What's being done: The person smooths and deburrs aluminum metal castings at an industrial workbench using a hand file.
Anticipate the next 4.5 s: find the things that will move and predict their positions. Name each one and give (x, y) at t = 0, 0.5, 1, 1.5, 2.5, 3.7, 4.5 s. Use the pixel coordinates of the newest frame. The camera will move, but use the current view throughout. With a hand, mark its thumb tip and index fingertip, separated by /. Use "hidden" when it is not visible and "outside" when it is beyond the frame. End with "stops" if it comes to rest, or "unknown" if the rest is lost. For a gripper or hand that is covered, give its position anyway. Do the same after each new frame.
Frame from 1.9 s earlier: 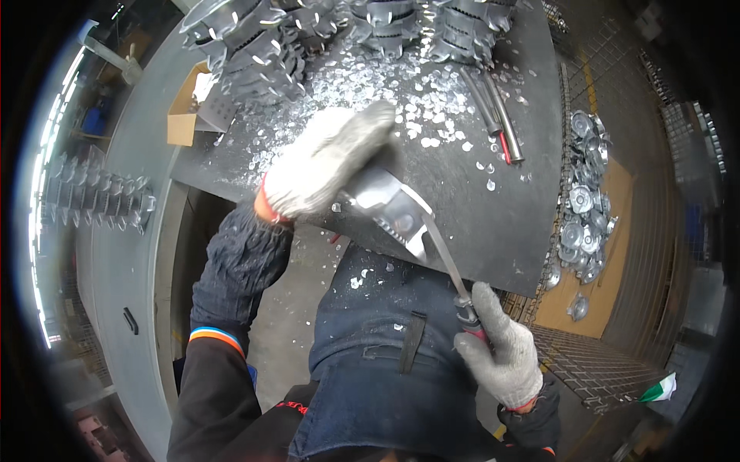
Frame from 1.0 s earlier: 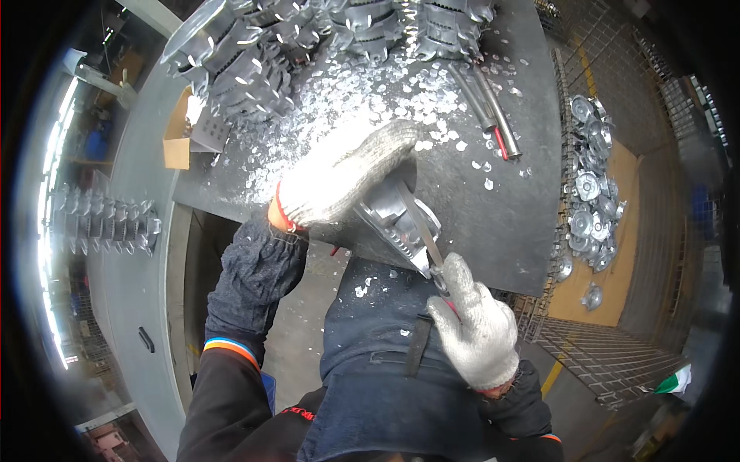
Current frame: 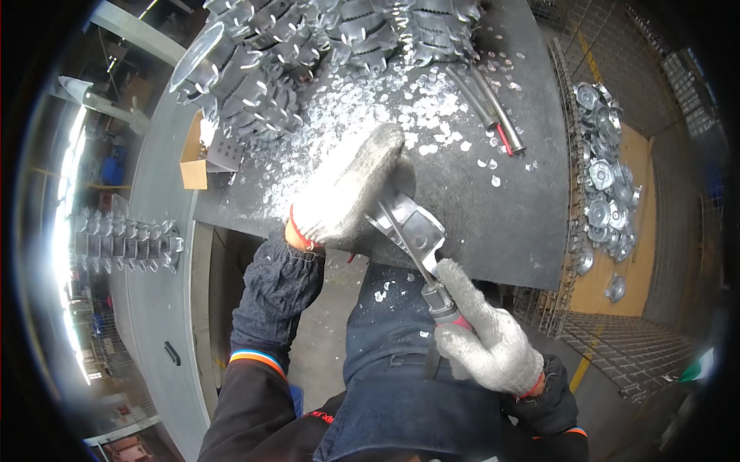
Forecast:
aluminum casting with toothed edge: (400, 219) (399, 220) (394, 224) (396, 226) (360, 195) (382, 256) (384, 255)
hand file with red and black handle: (427, 278) (423, 284) (434, 284) (430, 289) (448, 307) (448, 278) (438, 273)
left hand: (375, 165)/(388, 161) (381, 173)/(382, 139) (375, 195)/(373, 146) (378, 204)/(376, 147) (344, 228)/(348, 150) (371, 295)/(368, 234) (377, 293)/(375, 231)
right hand: (437, 346)/(442, 270) (435, 360)/(439, 281) (440, 352)/(450, 281) (440, 359)/(446, 285) (452, 376)/(464, 304) (469, 321)/(456, 283) (457, 302)/(438, 279)

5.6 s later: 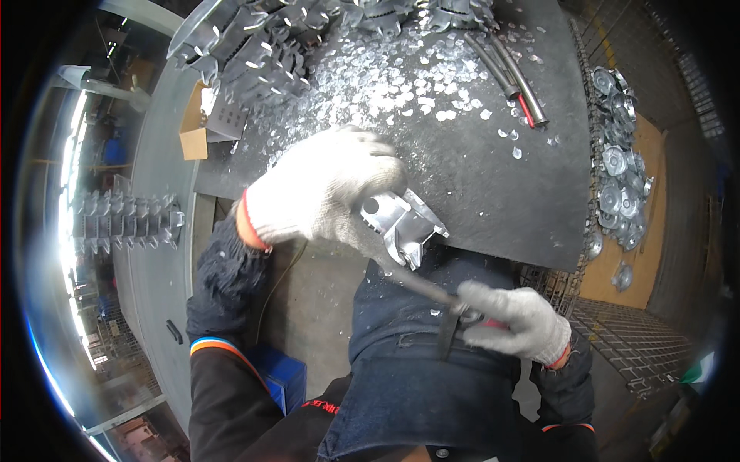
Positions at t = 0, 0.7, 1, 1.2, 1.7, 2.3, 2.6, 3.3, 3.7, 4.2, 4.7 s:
aluminum casting with toothed edge: (398, 221) (413, 175) (429, 181) (429, 184) (429, 183) (434, 175) (448, 171) (434, 169) (421, 169) (463, 149) (465, 150)
hand file with red and black handle: (449, 300) (463, 308) (449, 292) (445, 288) (439, 287) (453, 284) (470, 272) (444, 282) (483, 286) (522, 216) (511, 206)
left hand: (380, 263)/(381, 193) (427, 208)/(390, 165) (435, 216)/(391, 156) (434, 215)/(397, 173) (432, 217)/(389, 168) (434, 206)/(398, 169) (447, 199)/(418, 160) (433, 201)/(398, 166) (432, 187)/(397, 162) (453, 153)/(428, 131) (449, 156)/(432, 128)
right hand: (466, 349)/(453, 291) (477, 363)/(483, 293) (463, 354)/(462, 287) (458, 353)/(457, 281) (449, 348)/(449, 275) (451, 326)/(459, 274) (471, 321)/(484, 272) (468, 328)/(443, 263) (482, 358)/(500, 262) (520, 285)/(525, 224) (528, 282)/(510, 226)

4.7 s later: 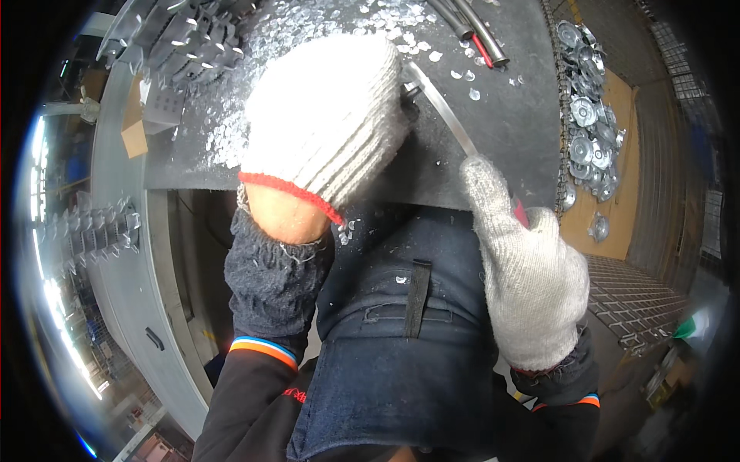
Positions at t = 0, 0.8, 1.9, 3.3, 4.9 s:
aluminum casting with toothed edge: (410, 92) (411, 90) (363, 160) (362, 171) (354, 155)
hand file with red and black handle: (471, 151) (451, 177) (450, 221) (418, 236) (433, 224)
left hand: (393, 101)/(369, 72) (391, 98)/(369, 72) (367, 216)/(375, 116) (364, 212)/(366, 132) (333, 87)/(334, 66)
right hand: (500, 236)/(472, 173) (455, 233)/(471, 149) (454, 277)/(450, 224) (435, 302)/(428, 214) (433, 274)/(437, 221)

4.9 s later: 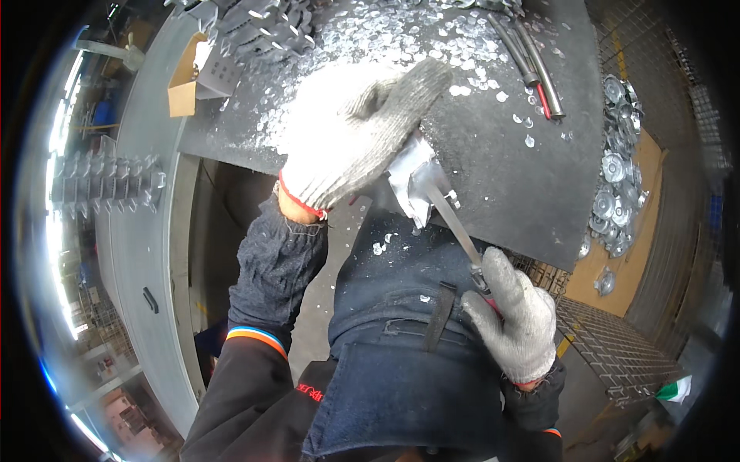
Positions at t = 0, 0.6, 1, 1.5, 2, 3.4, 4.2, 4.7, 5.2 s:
aluminum casting with toothed edge: (415, 176) (416, 186) (418, 184) (417, 186) (434, 153) (439, 159) (461, 154) (450, 148) (452, 147)
hand file with red and black handle: (472, 255) (471, 239) (461, 247) (458, 266) (463, 301) (443, 280) (479, 252) (515, 220) (499, 211)
left hand: (410, 106)/(414, 85) (396, 119)/(399, 85) (409, 113)/(408, 89) (411, 108)/(409, 89) (441, 174)/(442, 96) (445, 193)/(396, 155) (460, 170)/(431, 144) (445, 151)/(432, 114) (439, 145)/(439, 101)
right hand: (461, 301)/(478, 253) (464, 289)/(474, 240) (461, 299)/(468, 242) (462, 326)/(465, 251) (466, 363)/(465, 303) (445, 343)/(455, 267) (475, 301)/(489, 260) (503, 281)/(523, 224) (506, 281)/(498, 222)

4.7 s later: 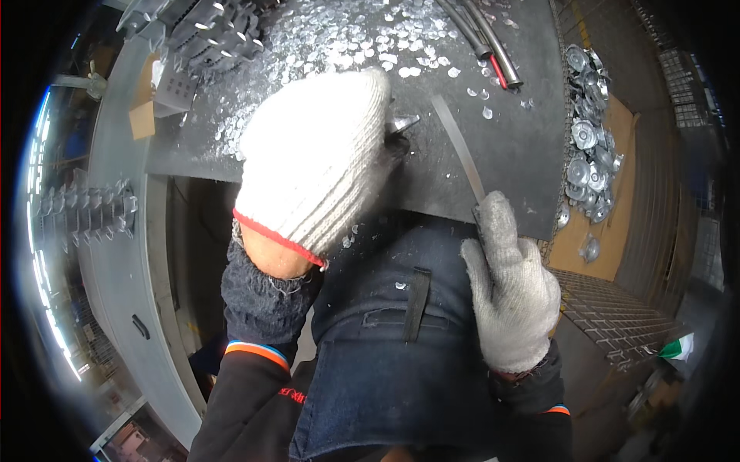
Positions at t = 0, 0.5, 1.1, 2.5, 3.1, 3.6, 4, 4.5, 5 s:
aluminum casting with toothed edge: (399, 129) (401, 128) (397, 125) (389, 176) (391, 177) (394, 181) (394, 188) (397, 189) (347, 158)
hand file with red and black handle: (479, 194) (461, 187) (444, 193) (459, 233) (452, 225) (435, 247) (430, 260) (416, 276) (451, 254)
left hand: (395, 133)/(376, 98) (388, 128)/(381, 84) (385, 138)/(381, 87) (386, 221)/(393, 136) (390, 228)/(401, 142) (377, 217)/(382, 136) (379, 215)/(381, 143) (393, 223)/(400, 143) (342, 85)/(344, 80)
right hand: (476, 258)/(487, 197) (478, 257)/(460, 198) (458, 261)/(457, 191) (466, 290)/(475, 219) (444, 282)/(463, 214) (451, 307)/(458, 221) (439, 330)/(442, 239) (418, 337)/(430, 248) (444, 318)/(459, 242)

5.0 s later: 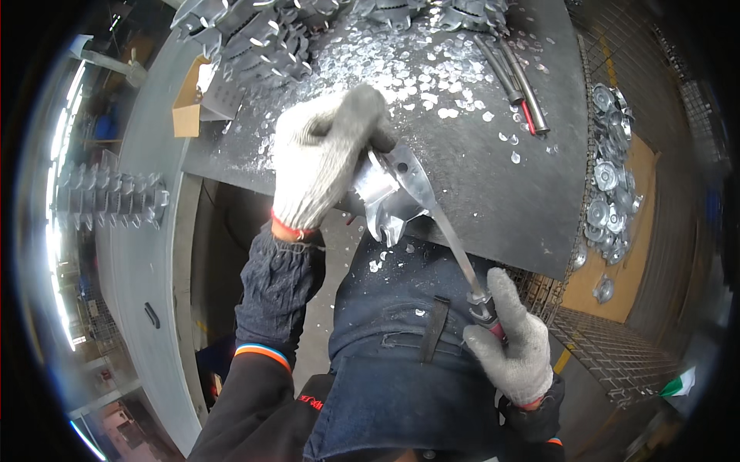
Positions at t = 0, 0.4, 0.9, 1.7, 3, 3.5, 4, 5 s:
aluminum casting with toothed edge: (391, 188) (404, 174) (406, 178) (407, 179) (412, 191) (443, 175) (440, 183) (458, 181)
hand file with red and black handle: (473, 284) (467, 257) (470, 242) (451, 243) (472, 299) (502, 295) (443, 302) (465, 285)
left hand: (394, 122)/(394, 116) (390, 101)/(395, 102) (399, 116)/(400, 93) (387, 110)/(392, 103) (390, 234)/(428, 134) (427, 196)/(415, 149) (438, 216)/(400, 174) (453, 210)/(426, 175)
right hand: (460, 343)/(482, 274) (458, 306)/(479, 245) (465, 287)/(476, 231) (451, 290)/(463, 229) (465, 360)/(478, 294) (479, 353)/(509, 282) (450, 360)/(457, 288) (453, 322)/(475, 268)

